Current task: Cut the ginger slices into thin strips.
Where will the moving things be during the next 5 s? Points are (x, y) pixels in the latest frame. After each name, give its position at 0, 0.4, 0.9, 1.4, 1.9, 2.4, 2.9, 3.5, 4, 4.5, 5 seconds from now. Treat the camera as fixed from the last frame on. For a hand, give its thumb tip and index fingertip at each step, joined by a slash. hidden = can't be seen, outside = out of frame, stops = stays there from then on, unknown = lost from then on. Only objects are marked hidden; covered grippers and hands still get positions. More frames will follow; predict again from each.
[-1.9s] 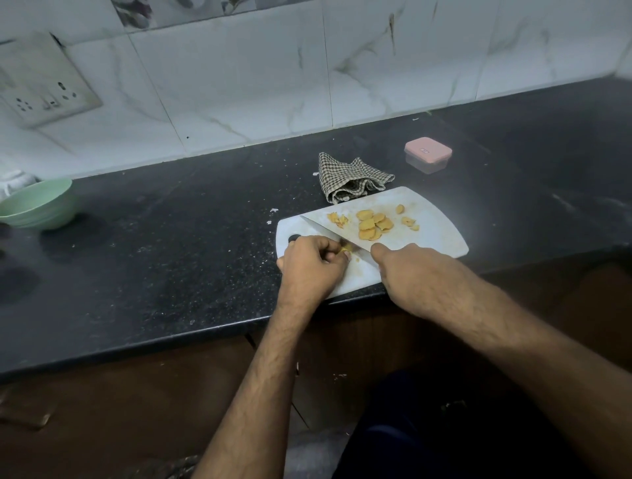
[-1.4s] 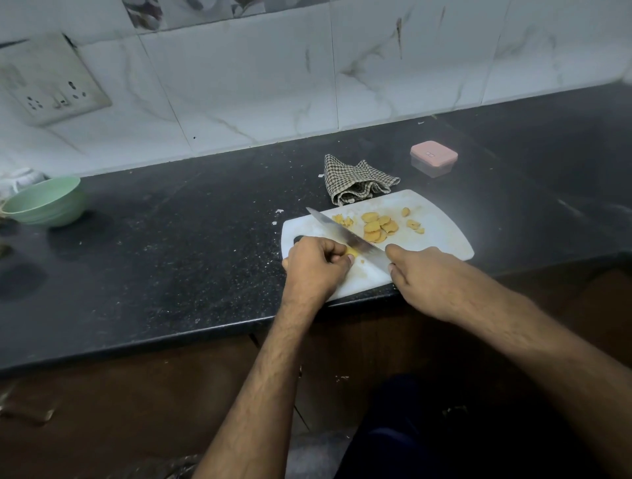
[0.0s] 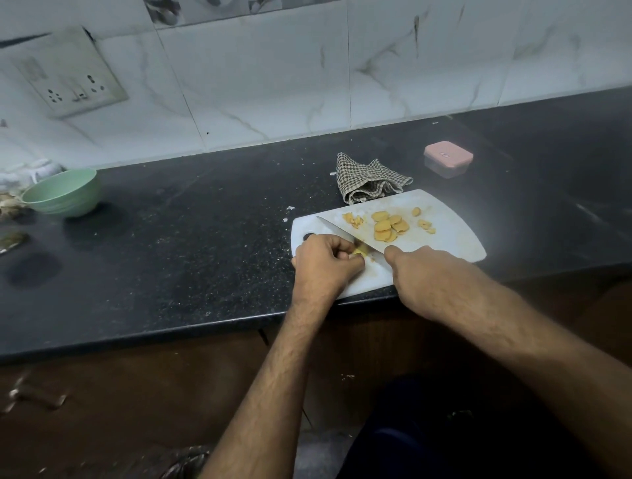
right hand: (406, 271)/(393, 264) (397, 262)/(408, 272) (394, 260)/(397, 264) (395, 264)/(385, 259) (393, 264)/(378, 254) (384, 256)/(390, 262) (387, 257)/(394, 263) (387, 258)/(377, 256) (383, 259)/(381, 259) (388, 263)/(391, 266) (379, 257)/(381, 261)

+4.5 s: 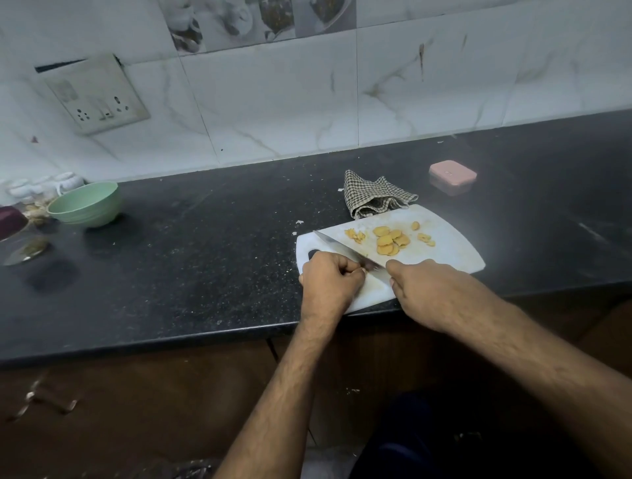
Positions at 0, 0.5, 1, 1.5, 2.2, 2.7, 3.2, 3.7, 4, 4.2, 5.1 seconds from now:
large kitchen knife: (369, 265) (363, 259) (374, 268) (378, 271) (378, 274) (360, 264) (379, 238) stops
small stack of ginger slices: (363, 270) (363, 269) (363, 270) (362, 270) (361, 270) (359, 271) (364, 265) (364, 262) (363, 260) (354, 249) (360, 259)
left hand: (363, 271)/(362, 279) (361, 271)/(363, 281) (362, 271)/(363, 280) (356, 273)/(361, 280) (357, 271)/(358, 281) (356, 272)/(354, 282) (356, 265)/(355, 259) (370, 266)/(363, 257) (368, 267)/(358, 262) (358, 252)/(357, 254) (364, 261)/(357, 250)
right hand: (394, 276)/(397, 279) (385, 270)/(387, 274) (392, 278)/(395, 281) (397, 280)/(405, 287) (401, 286)/(403, 288) (400, 287)/(388, 281) (395, 251)/(405, 262) (393, 242)/(404, 241) stops

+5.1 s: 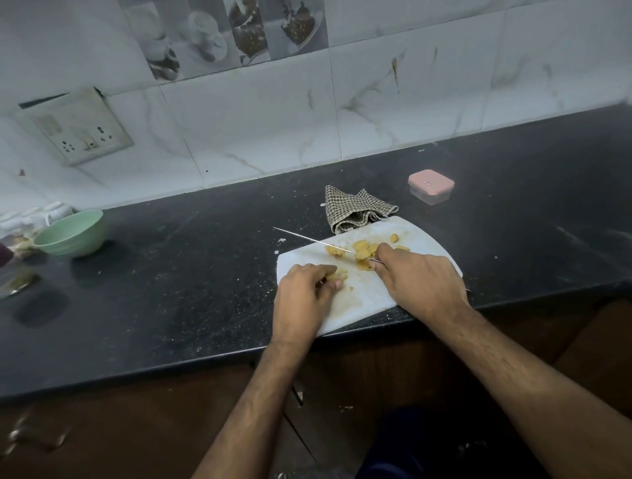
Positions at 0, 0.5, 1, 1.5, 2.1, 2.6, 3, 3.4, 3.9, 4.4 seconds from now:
large kitchen knife: (352, 252) (342, 267) (346, 243) (346, 238) (346, 222) (332, 236) (331, 233) (331, 232) (350, 225) (342, 243)
small stack of ginger slices: (338, 276) (335, 279) (336, 277) (337, 269) (336, 252) (331, 256) (332, 258) (320, 251) (335, 263) (338, 257)
left hand: (341, 278)/(334, 267) (337, 284)/(334, 280) (337, 276)/(338, 274) (329, 267)/(334, 265) (331, 252)/(333, 256) (328, 255)/(332, 259) (326, 259)/(332, 260) (315, 253)/(319, 254) (321, 254)/(327, 257) (349, 277)/(334, 253)
right hand: (371, 260)/(383, 259) (363, 269)/(376, 279) (335, 268)/(357, 278) (340, 264)/(351, 271) (348, 245)/(358, 254) (332, 247)/(346, 254) (334, 249)/(346, 255) (339, 245)/(348, 253) (355, 237)/(358, 241) (349, 250)/(355, 246)

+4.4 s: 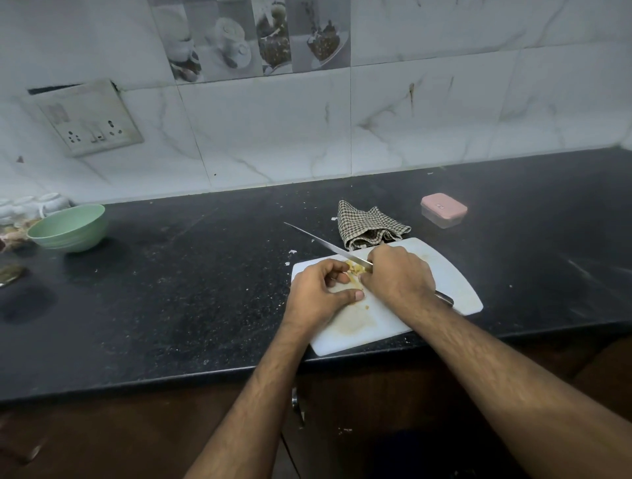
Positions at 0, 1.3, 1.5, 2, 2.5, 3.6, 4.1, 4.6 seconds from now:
large kitchen knife: (359, 261) (379, 257) (379, 260) (379, 265) (381, 267) (397, 256) stops
left hand: (365, 296)/(350, 270) (360, 295)/(351, 281) (360, 302)/(351, 289) (350, 273)/(344, 273) (347, 253)/(339, 263) (336, 256)/(345, 261) (375, 264)/(373, 263) (384, 272)/(377, 272)
right hand: (366, 268)/(372, 265) (399, 264)/(395, 265) (406, 264)/(400, 263) (410, 267)/(402, 264) (409, 268)/(402, 267) (421, 270)/(420, 263) stops

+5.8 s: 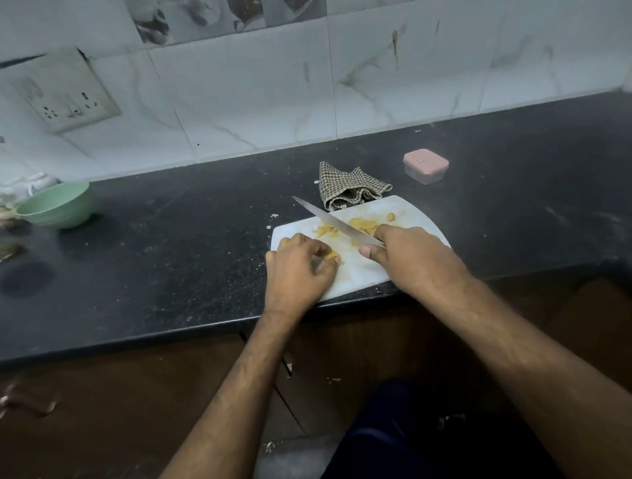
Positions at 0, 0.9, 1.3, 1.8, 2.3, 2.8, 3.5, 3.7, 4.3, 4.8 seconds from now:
large kitchen knife: (360, 237) (359, 260) (356, 251) (348, 260) (353, 259) (350, 260) (352, 264) (353, 264) (352, 263) (349, 267)
right hand: (363, 244)/(381, 251) (389, 274)/(385, 267) (381, 263)/(377, 259) (375, 275)/(370, 270) (372, 267)/(377, 270) (370, 266)/(378, 273) (373, 273)/(380, 278) (381, 279)/(380, 276) (369, 270)/(377, 274) (375, 285)/(374, 281)

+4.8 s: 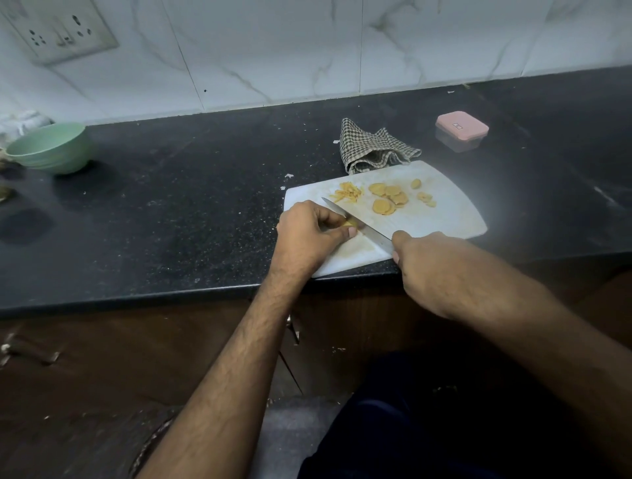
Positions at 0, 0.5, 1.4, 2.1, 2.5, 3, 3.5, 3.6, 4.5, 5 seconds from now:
large kitchen knife: (376, 236) (380, 232) (379, 233) (377, 235) (370, 236) (373, 239) (369, 238) (371, 239) (374, 228) (371, 199)
left hand: (356, 229)/(348, 224) (353, 229)/(346, 224) (349, 226)/(348, 224) (352, 226)/(346, 225) (342, 227)/(345, 227) (342, 227)/(344, 228) (335, 226)/(340, 229) (338, 226)/(341, 229) (342, 227)/(335, 209) (351, 226)/(345, 227)
right hand: (405, 259)/(405, 254) (405, 247)/(410, 246) (400, 243)/(406, 248) (399, 249)/(405, 253) (402, 258)/(398, 252) (405, 259)/(399, 254) (393, 258)/(397, 258) (396, 259)/(398, 258) (388, 237)/(402, 247) (392, 209)/(404, 202)

